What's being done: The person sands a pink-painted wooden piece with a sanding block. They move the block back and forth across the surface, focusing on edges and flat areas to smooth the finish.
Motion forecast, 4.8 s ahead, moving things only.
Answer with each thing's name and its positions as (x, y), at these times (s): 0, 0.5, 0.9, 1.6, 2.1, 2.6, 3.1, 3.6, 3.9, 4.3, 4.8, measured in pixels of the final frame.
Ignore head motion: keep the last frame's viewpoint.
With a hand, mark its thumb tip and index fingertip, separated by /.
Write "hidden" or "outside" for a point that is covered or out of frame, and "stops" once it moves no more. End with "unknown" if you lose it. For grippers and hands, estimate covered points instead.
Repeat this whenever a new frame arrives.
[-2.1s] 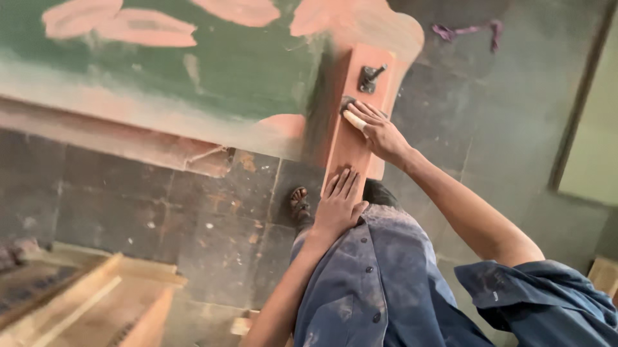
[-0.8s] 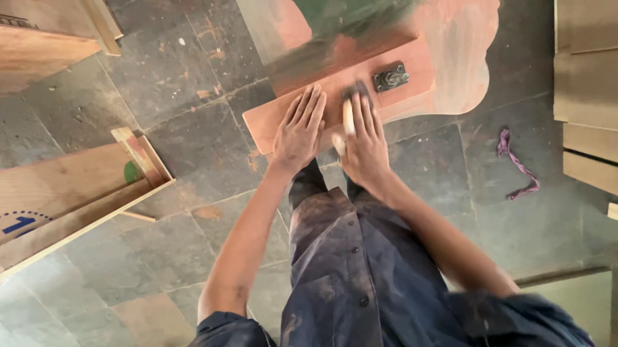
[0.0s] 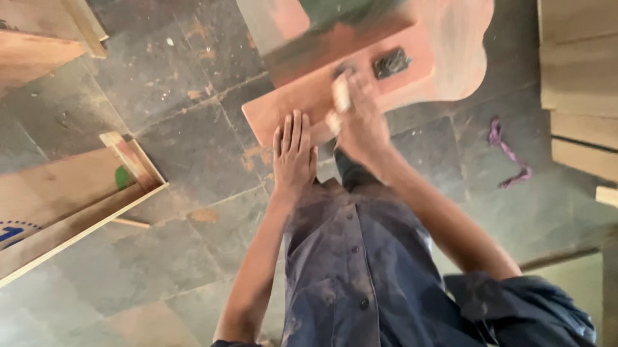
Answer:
dark gray sanding block: (346, 77) (345, 100) (386, 103) (429, 83) (368, 113) (387, 99) (422, 81) (432, 88) (448, 78) (376, 103) (436, 85)
left hand: (312, 145)/(303, 114) (311, 154)/(308, 112) (318, 154)/(314, 109) (342, 144)/(340, 95) (347, 143)/(344, 92) (348, 145)/(344, 92) (342, 144)/(342, 92) (342, 143)/(339, 92) (337, 137)/(332, 90) (344, 133)/(334, 98) (399, 129)/(403, 96)
right hand: (324, 114)/(335, 77) (341, 137)/(339, 103) (383, 128)/(381, 95) (405, 119)/(402, 88) (369, 139)/(367, 105) (389, 128)/(389, 93) (405, 118)/(411, 87) (429, 123)/(432, 90) (428, 119)/(433, 89) (382, 132)/(384, 107) (430, 119)/(431, 70)

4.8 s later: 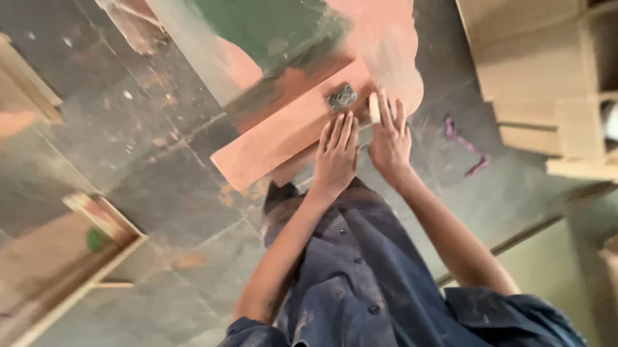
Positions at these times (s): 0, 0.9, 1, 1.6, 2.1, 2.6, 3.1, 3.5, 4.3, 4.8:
dark gray sanding block: (380, 104) (349, 78) (360, 98) (352, 75) (372, 102) (357, 67) (371, 103) (369, 104) (361, 84) (333, 148)
left hand: (358, 147)/(355, 119) (345, 151)/(348, 122) (346, 149)/(347, 122) (346, 146)/(348, 118) (344, 150)/(350, 118) (345, 148)/(351, 119) (345, 145)/(350, 116) (346, 143)/(351, 115) (354, 138)/(345, 116) (317, 140)/(322, 142)
right hand: (383, 134)/(374, 93) (350, 124)/(347, 79) (352, 134)/(349, 85) (354, 129)/(350, 82) (360, 140)/(358, 82) (360, 130)/(356, 78) (367, 139)/(356, 84) (366, 139)/(356, 87) (366, 118)/(357, 76) (338, 199)/(320, 177)

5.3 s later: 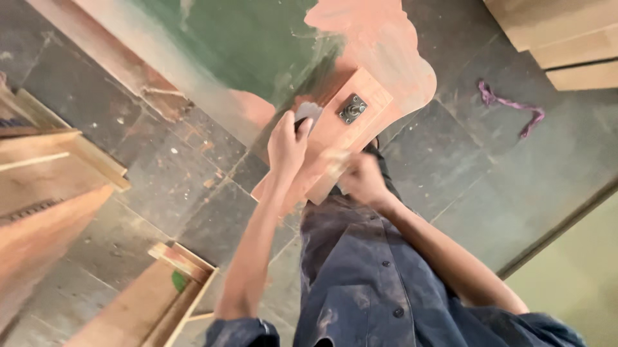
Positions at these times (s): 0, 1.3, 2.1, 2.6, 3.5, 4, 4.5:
dark gray sanding block: (307, 116) (330, 106) (317, 114) (333, 105) (324, 111) (263, 177) (392, 119)
left hand: (313, 125)/(302, 129) (342, 108)/(326, 106) (334, 109)/(316, 110) (339, 115)/(323, 110) (326, 127)/(310, 123) (271, 177)/(261, 186) (386, 134)/(395, 122)
right hand: (344, 168)/(337, 158) (386, 100)/(409, 98) (385, 101)/(409, 98) (385, 98)/(409, 96) (384, 97)/(408, 95) (383, 83)/(405, 82) (394, 135)/(394, 113)

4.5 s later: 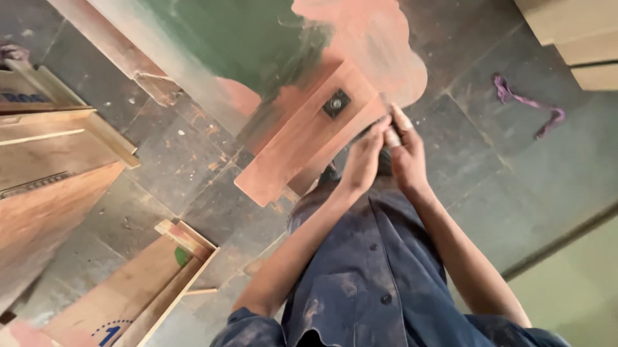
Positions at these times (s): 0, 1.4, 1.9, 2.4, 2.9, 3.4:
dark gray sanding block: (386, 114) (336, 76) (369, 95) (387, 101) (429, 72) hidden
left hand: (376, 129)/(388, 118) (341, 110)/(317, 100) (339, 110)/(320, 102) (333, 108)/(314, 98) (373, 105)/(369, 88) (370, 104)/(377, 76)
right hand: (388, 131)/(389, 108) (353, 109)/(344, 90) (360, 103)/(355, 63) (407, 107)/(397, 81) (427, 95)/(429, 60) (399, 117)/(392, 86)

